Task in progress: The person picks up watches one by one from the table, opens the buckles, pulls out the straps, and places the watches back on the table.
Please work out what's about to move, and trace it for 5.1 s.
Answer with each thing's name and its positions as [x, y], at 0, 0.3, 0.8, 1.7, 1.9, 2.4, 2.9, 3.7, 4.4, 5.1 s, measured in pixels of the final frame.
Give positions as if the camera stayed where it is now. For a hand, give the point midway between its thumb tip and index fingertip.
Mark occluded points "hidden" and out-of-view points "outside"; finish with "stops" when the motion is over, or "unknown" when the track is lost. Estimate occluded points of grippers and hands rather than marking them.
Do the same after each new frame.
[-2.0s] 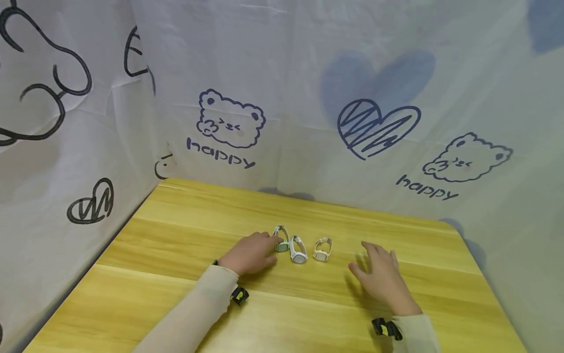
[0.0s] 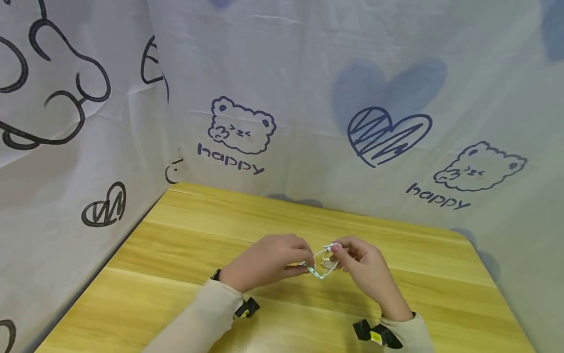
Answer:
left hand: [307, 265] [319, 255] [310, 259] [313, 258] [313, 257] [312, 256] [313, 258] [311, 257] stops
right hand: [326, 241] [326, 246] [319, 254] [315, 257] [315, 258] [318, 258] [316, 260] stops

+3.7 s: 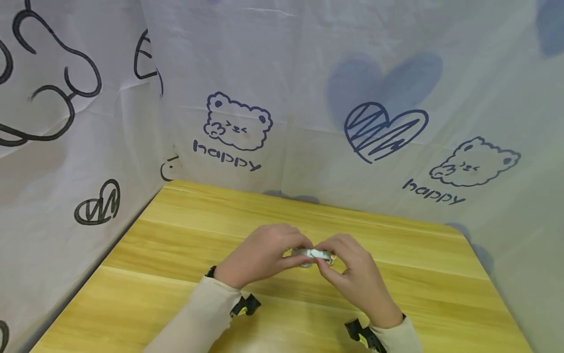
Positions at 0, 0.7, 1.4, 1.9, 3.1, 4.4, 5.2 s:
mint green watch: [313, 254] [312, 256] [312, 256] [311, 254] [312, 255] [302, 272] [306, 267]

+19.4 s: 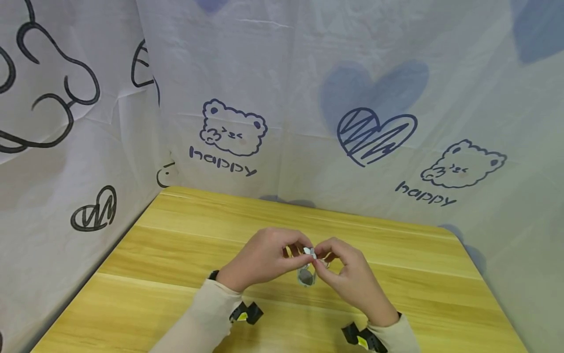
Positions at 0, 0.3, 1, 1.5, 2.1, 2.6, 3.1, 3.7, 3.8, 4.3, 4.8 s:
mint green watch: [307, 269] [306, 269] [307, 268] [307, 271] [307, 272] [305, 271] [306, 272] [302, 271] [300, 272] [272, 276] [265, 272]
left hand: [310, 252] [309, 251] [309, 250] [307, 250] [307, 250] [303, 247] [302, 246] [300, 247] [297, 249] [271, 244] [260, 243]
right hand: [308, 254] [309, 254] [310, 253] [311, 254] [311, 254] [311, 253] [312, 251] [310, 250] [306, 251] [289, 246] [278, 243]

